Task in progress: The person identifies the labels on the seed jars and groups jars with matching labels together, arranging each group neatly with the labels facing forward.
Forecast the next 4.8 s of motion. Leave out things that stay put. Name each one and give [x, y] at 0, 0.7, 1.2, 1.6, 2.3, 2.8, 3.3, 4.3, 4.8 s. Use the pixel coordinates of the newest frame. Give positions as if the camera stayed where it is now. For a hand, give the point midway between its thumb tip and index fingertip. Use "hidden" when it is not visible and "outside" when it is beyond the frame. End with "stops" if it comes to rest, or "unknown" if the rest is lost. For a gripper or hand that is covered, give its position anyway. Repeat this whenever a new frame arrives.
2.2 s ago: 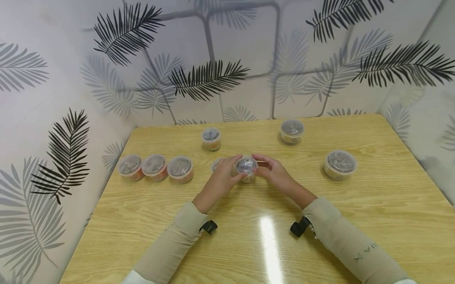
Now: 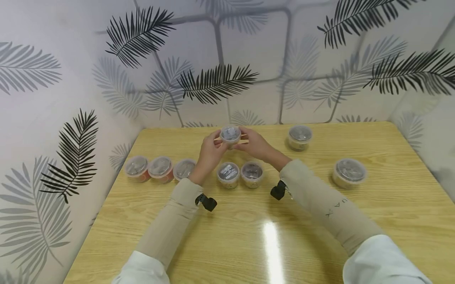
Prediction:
small clear-lidded seed jar with yellow label: [230, 137] [248, 142] [253, 152] [258, 157] [264, 161] [266, 163] [268, 162] [268, 164] [272, 168]
left hand: [227, 136] [240, 140] [249, 145] [253, 148] [257, 152] [259, 154] [257, 153] [258, 155] [265, 159]
right hand: [233, 137] [253, 138] [259, 144] [263, 149] [272, 153] [272, 155] [277, 154] [277, 156] [275, 159]

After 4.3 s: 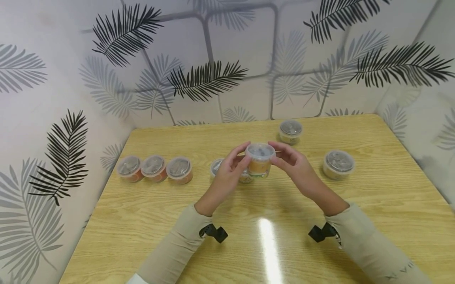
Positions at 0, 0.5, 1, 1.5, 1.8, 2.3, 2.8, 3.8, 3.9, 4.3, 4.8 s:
small clear-lidded seed jar with yellow label: [259, 159] [263, 162] [265, 160] [268, 161] [268, 161] [270, 160] [269, 161] [270, 167] stops
left hand: [249, 150] [256, 153] [256, 152] [260, 155] [260, 154] [263, 154] [264, 155] [267, 160] [267, 160] [269, 162] [271, 155]
right hand: [268, 150] [266, 153] [271, 153] [271, 154] [272, 154] [274, 154] [273, 155] [273, 161] [274, 161] [275, 160] [280, 154]

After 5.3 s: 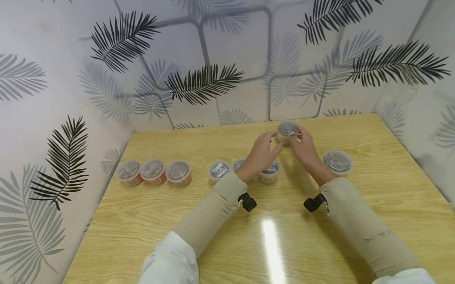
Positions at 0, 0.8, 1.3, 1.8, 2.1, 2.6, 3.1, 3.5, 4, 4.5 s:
wide seed jar with grey lid: [287, 132] [288, 131] [285, 128] [286, 126] [290, 130] [301, 144] [307, 160] [308, 167] stops
left hand: [277, 137] [281, 137] [280, 126] [277, 120] [280, 125] [290, 141] [295, 156] [296, 166] stops
right hand: [287, 131] [292, 128] [293, 123] [293, 119] [299, 122] [310, 138] [314, 155] [312, 162] stops

